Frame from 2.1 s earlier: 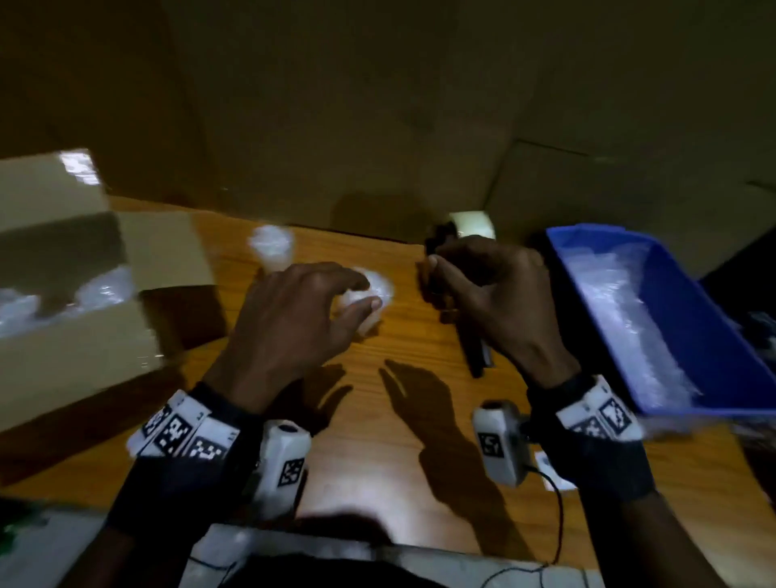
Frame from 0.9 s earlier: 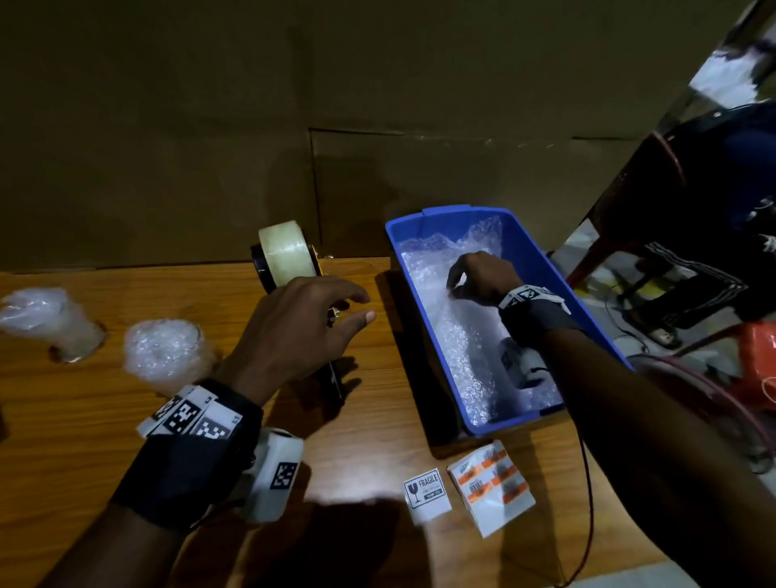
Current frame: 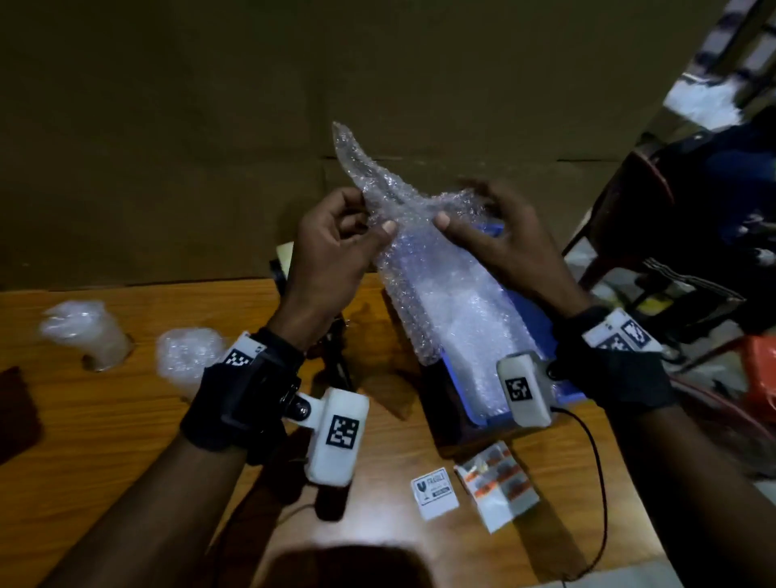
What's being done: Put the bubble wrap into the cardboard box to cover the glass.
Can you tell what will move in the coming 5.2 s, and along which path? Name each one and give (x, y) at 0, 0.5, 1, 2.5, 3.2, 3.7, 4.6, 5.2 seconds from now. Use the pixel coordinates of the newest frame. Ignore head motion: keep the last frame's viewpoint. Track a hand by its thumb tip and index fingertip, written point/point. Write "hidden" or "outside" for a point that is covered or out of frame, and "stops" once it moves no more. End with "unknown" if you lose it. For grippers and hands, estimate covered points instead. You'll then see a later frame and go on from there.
large bubble wrap sheet: (418, 249) (110, 358) outside outside outside outside outside outside
left hand: (389, 227)/(381, 209) (73, 290)/(21, 215) outside outside unknown
right hand: (438, 215)/(450, 188) (223, 265)/(219, 228) outside outside outside outside outside outside

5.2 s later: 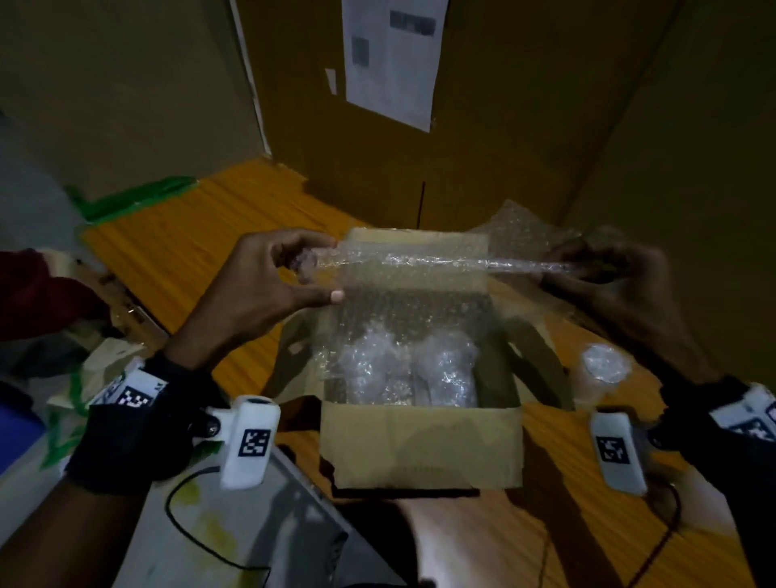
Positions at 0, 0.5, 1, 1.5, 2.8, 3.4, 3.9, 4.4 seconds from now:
large bubble wrap sheet: (424, 285) (420, 322) (421, 359) (407, 367) (407, 368) (435, 367) stops
left hand: (343, 292)/(338, 244) (335, 269)/(329, 265) (379, 344)/(367, 272) (337, 363)/(337, 341) (378, 338)/(342, 322) (396, 374)/(390, 340) (477, 401)/(462, 379) (448, 420)/(425, 347)
right hand: (538, 279)/(542, 262) (526, 281)/(530, 254) (465, 315)/(459, 286) (453, 354)/(438, 330) (460, 371)/(461, 344) (514, 308)/(514, 308) (601, 371)/(629, 338) (583, 353)/(604, 330)

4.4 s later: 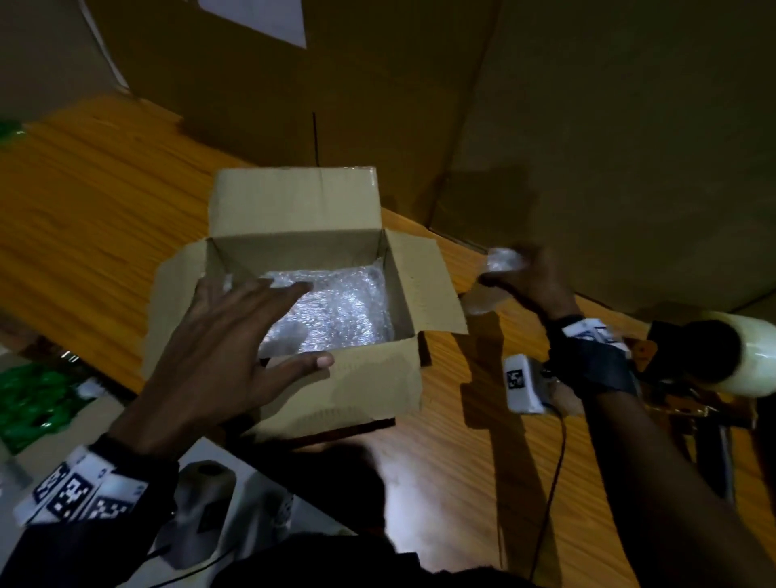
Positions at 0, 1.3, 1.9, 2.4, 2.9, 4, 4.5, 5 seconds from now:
bubble-wrapped glass: (495, 279) (269, 318) (298, 313) stops
bubble-wrapped glass: (563, 395) (563, 395) (563, 395) (563, 395) (594, 385) (371, 232) (353, 283) (341, 320)
left hand: (333, 360)/(312, 291) (227, 381)/(206, 250) (224, 382)/(201, 250) (374, 383)/(340, 252) (519, 399)/(504, 326) (291, 349)/(286, 306) (279, 339)/(255, 346) (280, 337)/(260, 355)
right hand: (480, 277)/(498, 253) (273, 299)/(289, 275) (313, 298)/(313, 264) (453, 270)/(460, 259) (585, 388)/(608, 337) (349, 222)/(374, 191) unknown

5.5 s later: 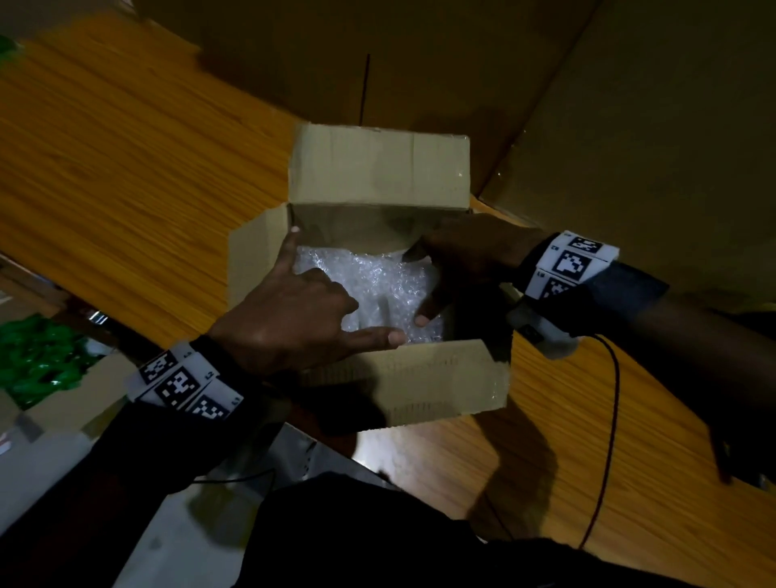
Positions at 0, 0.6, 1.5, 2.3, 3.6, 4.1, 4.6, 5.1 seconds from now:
bubble wrap sheet: outside outside outside outside outside outside (583, 263) (512, 238)
bubble-wrapped glass: (415, 297) (434, 279) hidden hidden hidden hidden hidden hidden
left hand: (404, 339)/(365, 314) (423, 350)/(377, 287) outside outside outside outside (442, 184)/(444, 192) (379, 188)/(368, 189)
right hand: (418, 315)/(404, 256) (467, 286)/(479, 250) outside outside outside outside (756, 257)/(745, 257) (616, 203)/(604, 195)

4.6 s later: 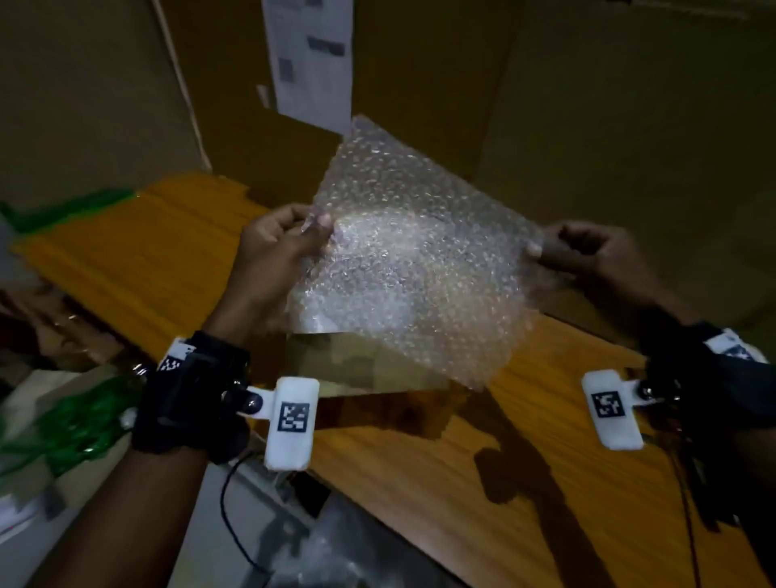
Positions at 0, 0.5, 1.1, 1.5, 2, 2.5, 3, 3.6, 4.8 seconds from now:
bubble wrap sheet: (415, 257) (390, 255) (420, 237) (401, 235) (341, 289) (349, 301) (339, 318) (328, 338) (377, 309)
left hand: (330, 218)/(330, 222) (305, 227)/(302, 230) (369, 199)/(411, 221) (379, 223)/(360, 212) (315, 279)/(294, 227) (324, 296)/(320, 273) (288, 324)/(296, 255) (289, 323)/(296, 251) (399, 288)/(388, 232)
right hand: (530, 252)/(527, 253) (450, 231)/(453, 231) (408, 218)/(406, 214) (420, 223)/(427, 216) (352, 276)/(358, 272) (359, 270)/(362, 231) (350, 336)/(323, 277) (339, 346)/(306, 289) (439, 271)/(448, 255)

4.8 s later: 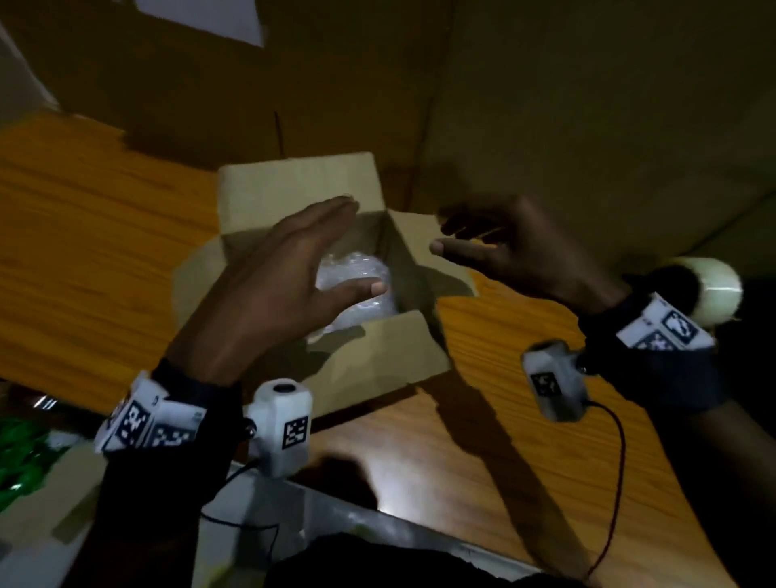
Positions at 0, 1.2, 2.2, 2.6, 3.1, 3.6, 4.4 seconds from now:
small bubble wrap sheet: hidden outside outside outside (730, 287) (488, 323) (463, 223)
left hand: (394, 283)/(357, 198) outside outside outside (665, 234)/(687, 231) (455, 295)/(471, 238) (412, 208)/(402, 200)
right hand: (434, 245)/(437, 218) outside outside outside (769, 293)/(759, 321) (567, 265)/(555, 267) (517, 211)/(516, 197)

